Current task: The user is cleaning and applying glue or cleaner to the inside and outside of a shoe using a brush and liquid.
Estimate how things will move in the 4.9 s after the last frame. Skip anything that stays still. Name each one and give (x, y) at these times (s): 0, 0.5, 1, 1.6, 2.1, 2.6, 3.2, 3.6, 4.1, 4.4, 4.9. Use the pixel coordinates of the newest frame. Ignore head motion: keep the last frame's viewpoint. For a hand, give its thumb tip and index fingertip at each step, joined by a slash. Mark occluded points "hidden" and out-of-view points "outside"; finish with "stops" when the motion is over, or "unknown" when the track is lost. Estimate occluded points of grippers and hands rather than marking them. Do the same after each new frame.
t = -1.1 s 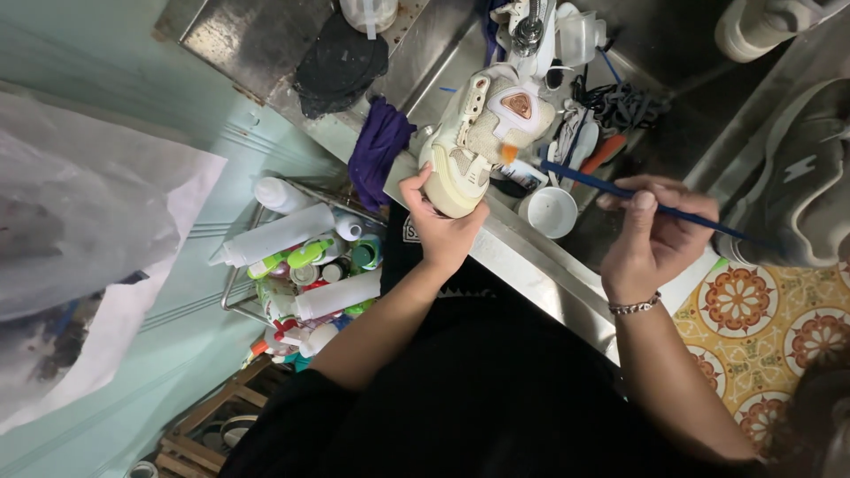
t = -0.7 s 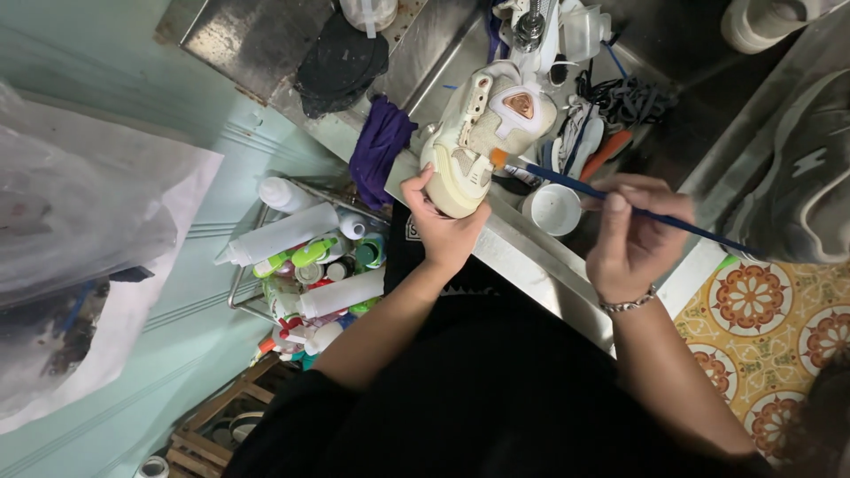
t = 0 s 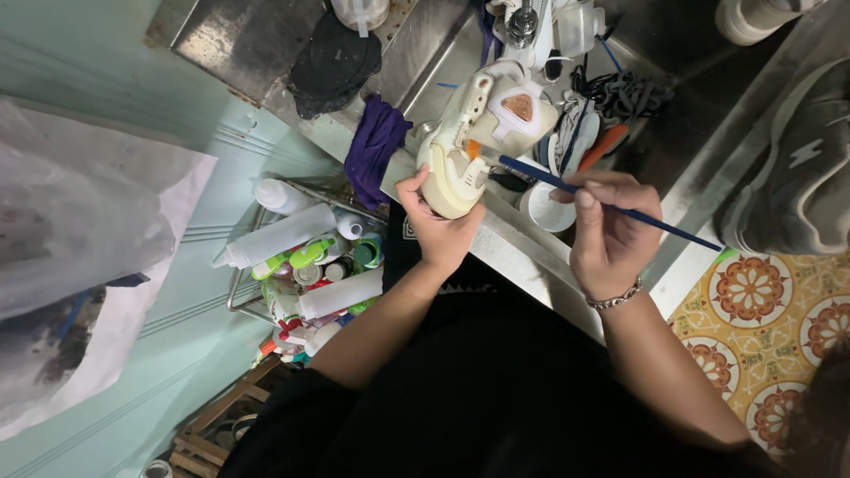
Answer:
cream white sneaker: (479, 137) (481, 136) (484, 138) (480, 138) (474, 160) (478, 157) (499, 162) (508, 166) (508, 170) (498, 158) (497, 152)
blue paintbrush with orange bristles: (594, 198) (631, 203) (666, 186) (695, 157) outside outside (710, 107) (728, 117) (718, 119) (720, 155) (725, 154)
left hand: (480, 201)/(428, 174) (478, 200)/(424, 172) (477, 203)/(423, 173) (476, 204)/(423, 173) (471, 226)/(416, 201) (469, 224)/(415, 200) (483, 233)/(432, 202) (486, 238)/(436, 203) (484, 243)/(433, 201) (478, 228)/(427, 189) (475, 223)/(433, 179)
right hand: (588, 196)/(605, 194) (635, 197)/(650, 204) (681, 184)/(695, 193) (718, 154)/(727, 162) outside unknown

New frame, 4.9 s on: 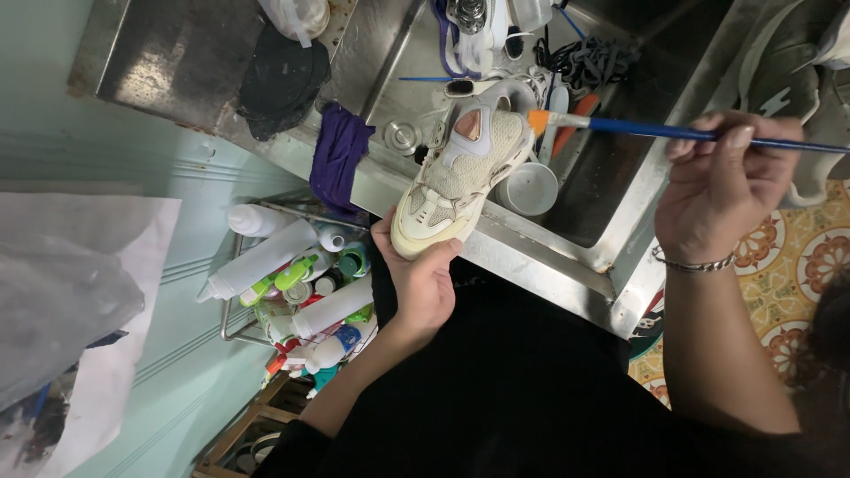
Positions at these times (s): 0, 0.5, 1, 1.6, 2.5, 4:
cream white sneaker: (462, 169) (462, 159) (450, 149) (428, 169) (449, 153) (448, 158)
blue paintbrush with orange bristles: (693, 134) (671, 165) (613, 79) outside (658, 99) (609, 197)
left hand: (452, 245)/(402, 206) (450, 237)/(403, 200) (454, 217)/(397, 190) (452, 221)/(388, 197) (456, 216)/(396, 191) (454, 220)/(394, 200)
right hand: (738, 128)/(735, 139) (724, 149)/(739, 150) (679, 72)/(693, 75) outside (692, 75)/(699, 75) (600, 183)/(623, 182)

